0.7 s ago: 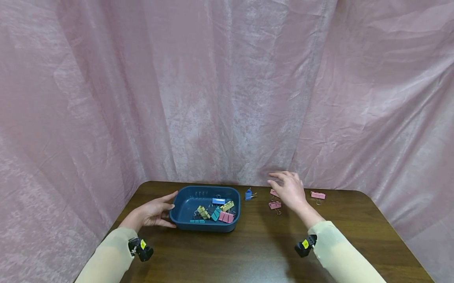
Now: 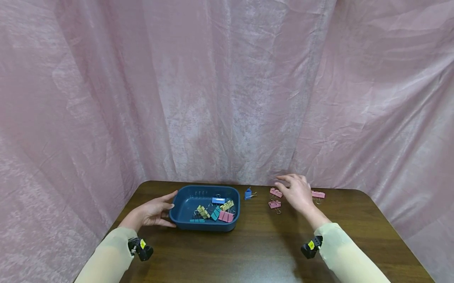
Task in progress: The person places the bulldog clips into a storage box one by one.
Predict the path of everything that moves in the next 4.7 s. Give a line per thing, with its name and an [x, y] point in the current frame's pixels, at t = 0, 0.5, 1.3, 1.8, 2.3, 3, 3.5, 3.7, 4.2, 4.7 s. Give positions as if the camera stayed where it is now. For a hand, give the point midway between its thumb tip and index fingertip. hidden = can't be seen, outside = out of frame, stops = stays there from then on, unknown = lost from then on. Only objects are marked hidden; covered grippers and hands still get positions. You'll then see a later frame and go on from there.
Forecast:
right hand: [274, 180] [276, 183] [278, 191] [277, 200] [276, 203] stops

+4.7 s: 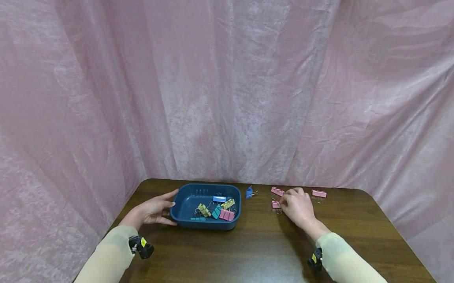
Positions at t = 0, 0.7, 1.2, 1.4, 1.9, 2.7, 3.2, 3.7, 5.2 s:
pink bulldog clip: [276, 204] [278, 205] [279, 206] [280, 207] [280, 206] [281, 202] [281, 198] [281, 195] [280, 185]
right hand: [279, 204] [280, 203] [281, 200] [281, 201] [281, 200] [281, 196] [282, 192] [283, 190] [283, 180]

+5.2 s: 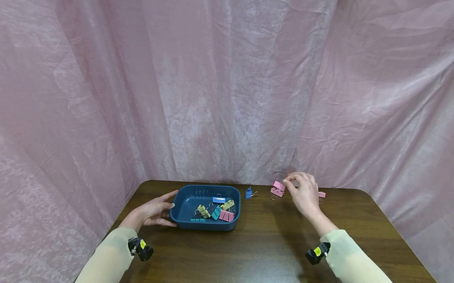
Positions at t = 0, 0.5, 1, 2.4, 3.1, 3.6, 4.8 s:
pink bulldog clip: [279, 186] [277, 184] [272, 184] [257, 183] [248, 184] [242, 185] [231, 194]
right hand: [282, 181] [281, 179] [275, 179] [260, 177] [251, 178] [245, 179] [233, 187]

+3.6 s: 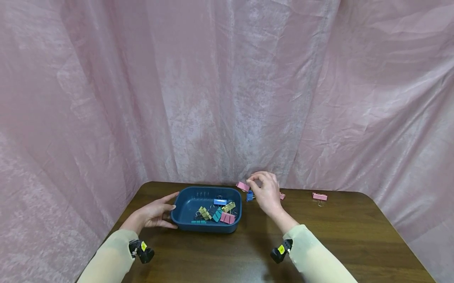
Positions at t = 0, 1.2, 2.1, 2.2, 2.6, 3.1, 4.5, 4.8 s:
pink bulldog clip: [243, 186] [232, 195] [229, 201] [229, 202] [227, 206] [218, 222] stops
right hand: [246, 181] [235, 188] [230, 194] [229, 195] [227, 199] [227, 194] [238, 188] [244, 184]

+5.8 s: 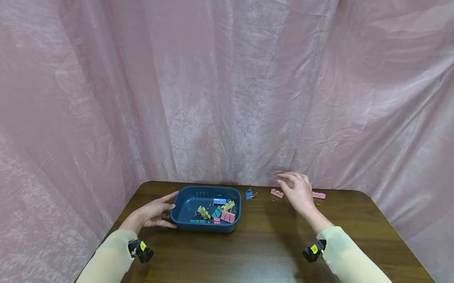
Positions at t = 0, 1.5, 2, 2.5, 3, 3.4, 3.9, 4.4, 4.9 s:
pink bulldog clip: [319, 196] [319, 196] [319, 196] [319, 196] [319, 196] [319, 195] [318, 196] [316, 200] [310, 204]
right hand: [276, 178] [314, 181] [322, 183] [325, 186] [320, 192] [319, 195] [320, 196] [317, 198] [310, 203]

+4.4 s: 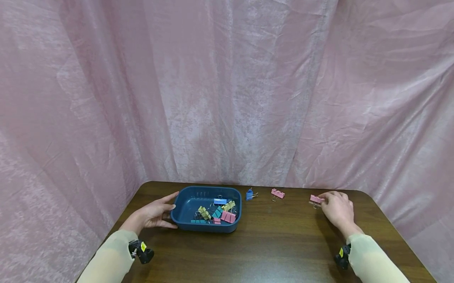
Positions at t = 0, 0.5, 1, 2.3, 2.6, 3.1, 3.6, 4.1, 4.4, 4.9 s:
pink bulldog clip: [316, 200] [311, 204] [310, 204] [311, 205] [308, 201] [297, 193] [288, 190] [280, 187] [276, 186] [269, 186]
right hand: [318, 198] [311, 203] [311, 204] [314, 199] [310, 196] [300, 188] [291, 185] [284, 182] [280, 181] [273, 179]

